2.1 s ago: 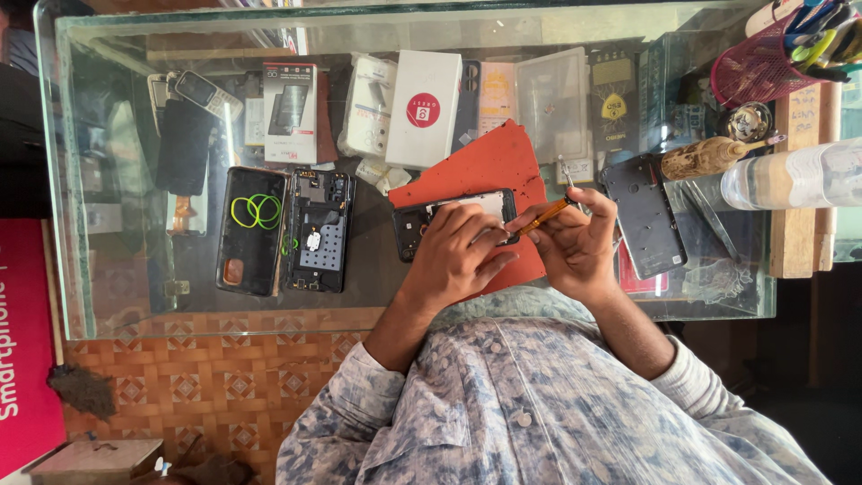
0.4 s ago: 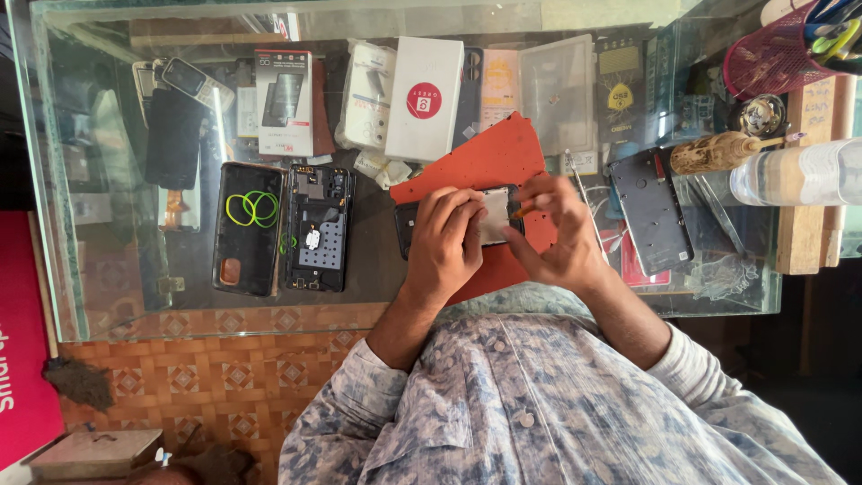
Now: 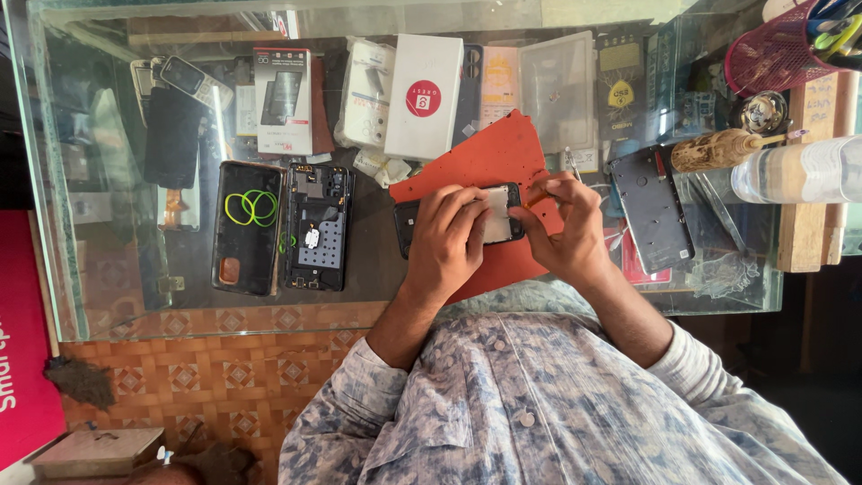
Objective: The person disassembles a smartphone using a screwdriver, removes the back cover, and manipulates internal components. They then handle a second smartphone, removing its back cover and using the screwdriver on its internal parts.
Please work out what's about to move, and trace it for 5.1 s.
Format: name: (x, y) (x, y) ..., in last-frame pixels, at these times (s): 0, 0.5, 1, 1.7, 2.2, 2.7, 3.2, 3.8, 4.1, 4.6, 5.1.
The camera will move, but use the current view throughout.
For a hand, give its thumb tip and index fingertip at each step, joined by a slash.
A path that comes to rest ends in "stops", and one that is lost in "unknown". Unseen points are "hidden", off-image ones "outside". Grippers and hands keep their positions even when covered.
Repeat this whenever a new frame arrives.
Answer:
orange screwdriver: (537, 197) (537, 198) (541, 195) (536, 194) (528, 199) (533, 199) (538, 188) (544, 187) (542, 188) (542, 162) (536, 170)
left hand: (485, 214)/(483, 204) (495, 219)/(493, 209) (500, 225)/(499, 213) (489, 215)/(485, 208) (489, 214)/(485, 207) (489, 217)/(486, 208) (491, 216)/(488, 208) (490, 214)/(491, 205) (498, 218)/(496, 210) (493, 217)/(489, 210) (494, 217)/(489, 210)
right hand: (515, 211)/(547, 186) (534, 209)/(557, 180) (531, 209)/(569, 170) (527, 205)/(553, 187) (520, 210)/(544, 194) (518, 208)/(539, 186) (511, 201)/(549, 171) (538, 198)/(566, 169) (533, 199)/(571, 158) (531, 176)/(572, 139) (527, 184)/(556, 159)

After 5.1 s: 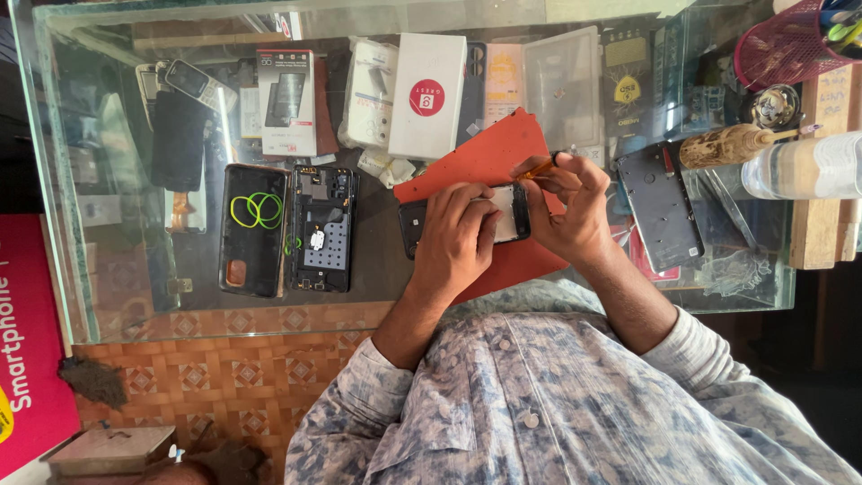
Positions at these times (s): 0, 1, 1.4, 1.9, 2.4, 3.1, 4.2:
orange screwdriver: (537, 168) (526, 176) (520, 179) (529, 177) (530, 172) (556, 159) (799, 184)
left hand: (496, 216)/(490, 209) (493, 216)/(490, 207) (494, 215)/(490, 205) (494, 217)/(490, 209) (494, 216)/(490, 209) (495, 204)/(490, 197) (647, 212)/(654, 205)
right hand: (529, 182)/(558, 157) (515, 184)/(532, 166) (514, 190)/(534, 170) (520, 180)/(540, 161) (509, 186)/(543, 155) (541, 176)/(581, 139) (751, 206)/outside

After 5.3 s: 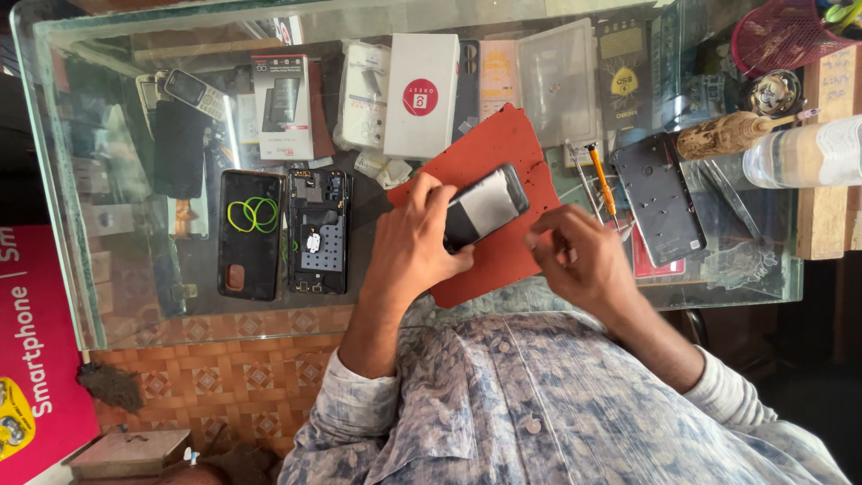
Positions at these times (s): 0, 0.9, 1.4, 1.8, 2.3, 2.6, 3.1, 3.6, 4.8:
black smartphone with back removed: (467, 216) (491, 201) (475, 201) (476, 202) (491, 203) stops
orange screwdriver: (603, 185) (603, 185) (585, 173) (577, 188) (483, 230) (471, 235) (453, 239) (459, 220) (453, 227)
left hand: (468, 249)/(450, 192) (459, 197)/(475, 183) (458, 187)/(452, 160) (479, 255)/(432, 184) (481, 256)/(429, 186) (471, 255)/(416, 195) (466, 250)/(416, 194) stops
right hand: (536, 236)/(538, 234) (509, 258)/(501, 256) (582, 181)/(590, 169) (568, 189)/(575, 182) (479, 243)/(497, 226) (470, 241)/(479, 232) (461, 248)/(454, 242) (452, 229)/(459, 205) (463, 248)/(459, 224)

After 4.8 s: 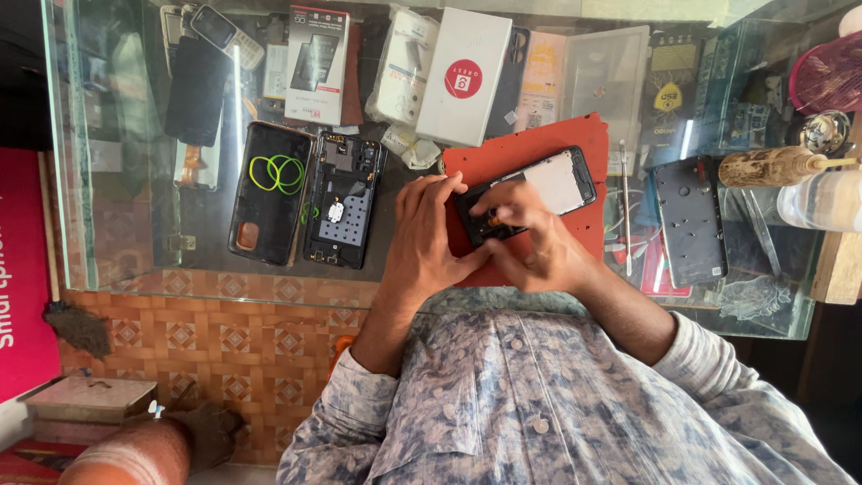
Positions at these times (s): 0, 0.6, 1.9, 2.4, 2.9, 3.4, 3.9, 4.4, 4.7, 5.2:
black smartphone with back removed: (527, 197) (525, 196) (532, 204) (526, 195) (484, 195) (489, 188) (490, 189) (494, 190) (511, 198) (534, 207)
orange screwdriver: (494, 218) (566, 194) (645, 183) (638, 190) stops
left hand: (489, 244)/(457, 175) (495, 247)/(462, 179) (526, 235)/(508, 165) (511, 210)/(505, 187) (507, 194)/(457, 128) (519, 188)/(452, 123) (526, 193)/(448, 126) (522, 192)/(453, 125) (530, 203)/(478, 131) (566, 244)/(518, 151)
right hand: (495, 241)/(505, 216) (552, 208)/(608, 156) (635, 200)/(645, 192) (532, 252)/(529, 211) (523, 256)/(508, 235) (530, 254)/(517, 232) (535, 249)/(527, 230) (532, 245)/(534, 223) (544, 232)/(559, 178) (588, 210)/(583, 194)

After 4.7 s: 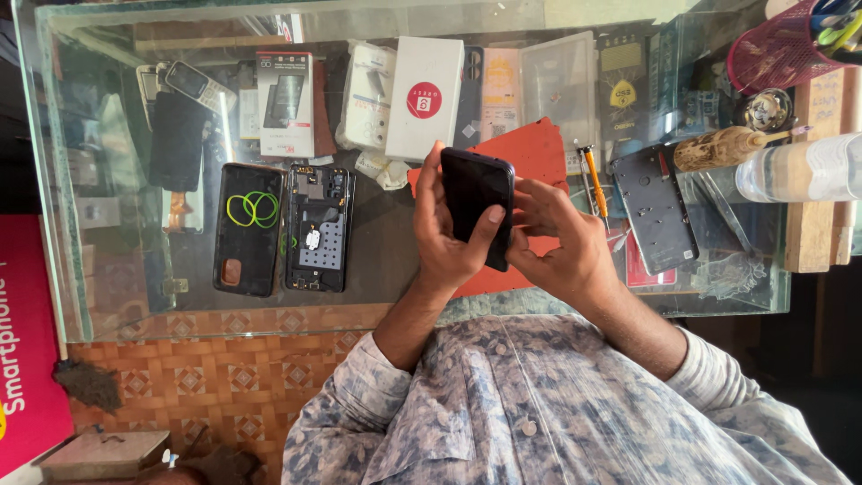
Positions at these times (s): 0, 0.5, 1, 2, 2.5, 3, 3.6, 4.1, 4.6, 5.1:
black smartphone with back removed: (478, 205) (501, 211) (508, 223) (516, 262) (531, 175) (473, 191) (498, 205) (512, 215) (518, 223) (524, 227)
left hand: (496, 208)/(439, 145) (536, 243)/(476, 160) (538, 255)/(491, 174) (543, 294)/(553, 243) (513, 195)/(429, 122) (495, 197)/(459, 165) (528, 229)/(490, 153) (544, 246)/(505, 163) (545, 258)/(506, 168) (543, 267)/(512, 173)
right hand: (516, 234)/(522, 180) (554, 208)/(546, 193) (563, 220)/(556, 213) (581, 256)/(561, 234) (615, 202)/(610, 192) (540, 245)/(533, 219) (540, 240)/(532, 205) (547, 220)/(547, 186) (556, 210)/(558, 177) (574, 202)/(567, 195)

